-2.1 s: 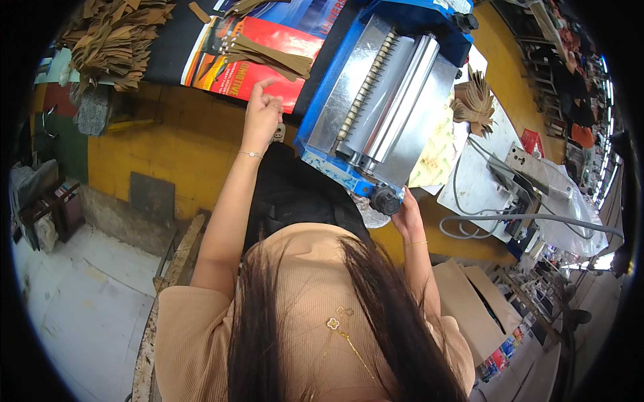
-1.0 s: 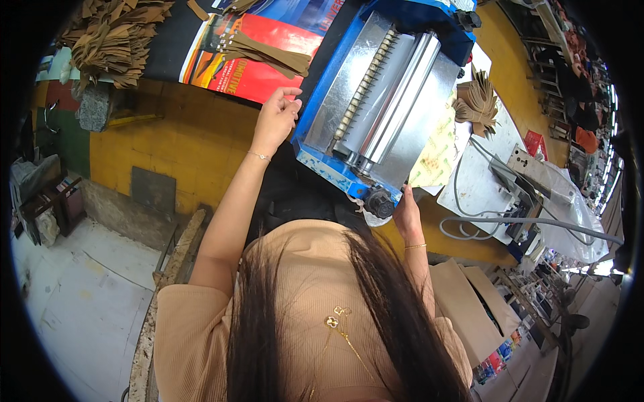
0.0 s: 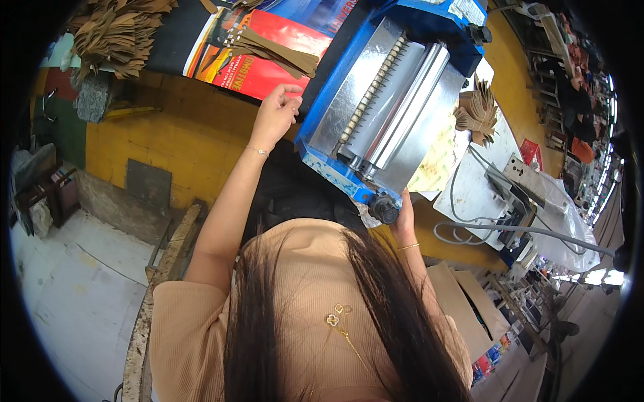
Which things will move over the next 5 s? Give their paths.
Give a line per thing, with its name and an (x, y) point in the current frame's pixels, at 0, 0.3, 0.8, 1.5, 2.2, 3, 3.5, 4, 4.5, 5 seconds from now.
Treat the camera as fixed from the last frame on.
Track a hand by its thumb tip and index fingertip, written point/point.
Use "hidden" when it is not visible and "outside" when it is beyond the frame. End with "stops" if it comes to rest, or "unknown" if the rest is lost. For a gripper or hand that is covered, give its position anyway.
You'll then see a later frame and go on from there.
left hand: (300, 98)/(301, 91) (303, 96)/(303, 89) (312, 98)/(311, 93) (313, 101)/(313, 94) (315, 104)/(316, 96) (332, 112)/(333, 103) (331, 111)/(333, 103) (332, 111)/(334, 104) (325, 109)/(330, 97) (249, 71)/(245, 63)
right hand: (405, 186)/(392, 184) (407, 183)/(391, 184) (405, 180)/(391, 194) (408, 184)/(390, 187) (406, 185)/(391, 179) (405, 187)/(390, 182) (405, 188)/(388, 182) (407, 187)/(388, 182) (408, 186)/(390, 181) (459, 146)/(469, 140)

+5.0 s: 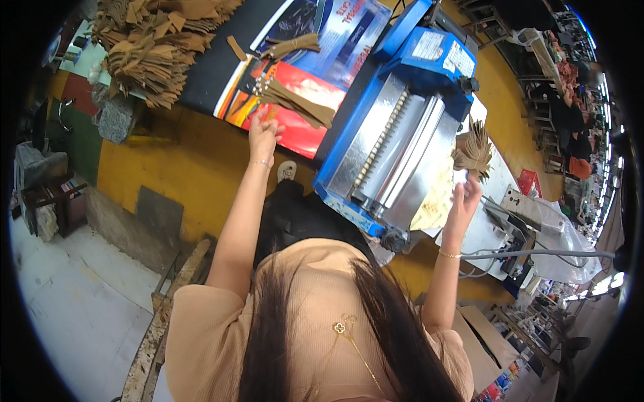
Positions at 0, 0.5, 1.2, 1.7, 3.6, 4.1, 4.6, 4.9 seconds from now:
stack of brown leather strips with white labels: (296, 103) (294, 103) (293, 107) (272, 41) (266, 139) (365, 140) (334, 134) (357, 145)
yellow rubber band: hidden hidden hidden hidden (446, 164) (401, 127) (391, 125) (417, 144)
left hand: (273, 118)/(270, 111) (235, 122)/(254, 131) (248, 122)/(255, 126) (283, 99)/(278, 53) (274, 125)/(273, 104) (383, 142)/(394, 120) (348, 151)/(365, 117) (369, 160)/(389, 124)
right hand: (455, 184)/(464, 178) (278, 98)/(295, 83) (274, 110)/(279, 98) (260, 70)/(279, 38) (450, 156)/(451, 159) (410, 132)/(412, 125) (413, 130)/(421, 98) (448, 132)/(450, 115)

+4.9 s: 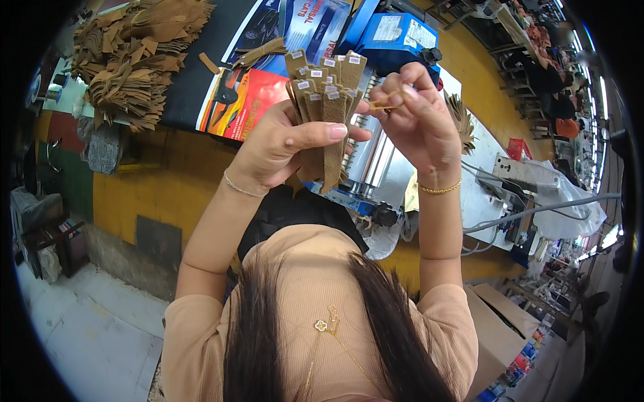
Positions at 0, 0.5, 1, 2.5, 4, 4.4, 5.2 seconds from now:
stack of brown leather strips with white labels: (324, 119) (326, 120) (341, 126) (249, 164) (387, 107) (416, 187) (442, 167)
yellow rubber band: (380, 107) (396, 102) (372, 96) hidden (376, 108) hidden hidden
left hand: (335, 127)/(351, 95) (342, 133)/(351, 98) (351, 151)/(355, 127) (265, 159)/(272, 142) (383, 129)/(383, 117) (410, 203)/(411, 192) (427, 174)/(437, 145)
right hand: (408, 90)/(407, 75) (398, 103)/(406, 88) (349, 157)/(363, 64) (268, 141)/(252, 117) (390, 114)/(396, 113) (453, 173)/(451, 174) (450, 183)/(422, 159)

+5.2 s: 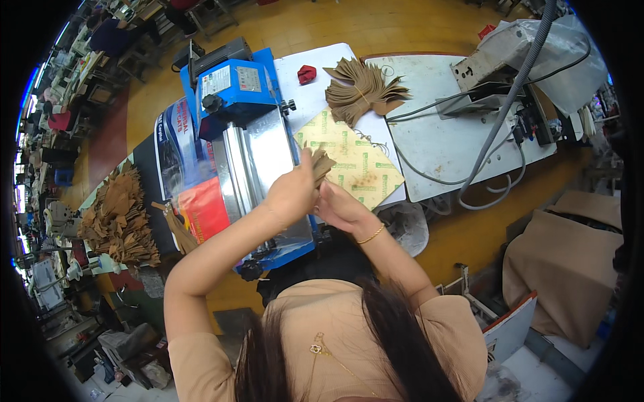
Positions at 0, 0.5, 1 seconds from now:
stack of brown leather strips with white labels: (317, 171) (361, 142) (333, 158)
left hand: (312, 188)/(304, 151) (321, 202)/(301, 140) (141, 294)/(126, 295)
right hand: (328, 184)/(299, 178) (352, 145)/(354, 136) (339, 149)/(348, 115)

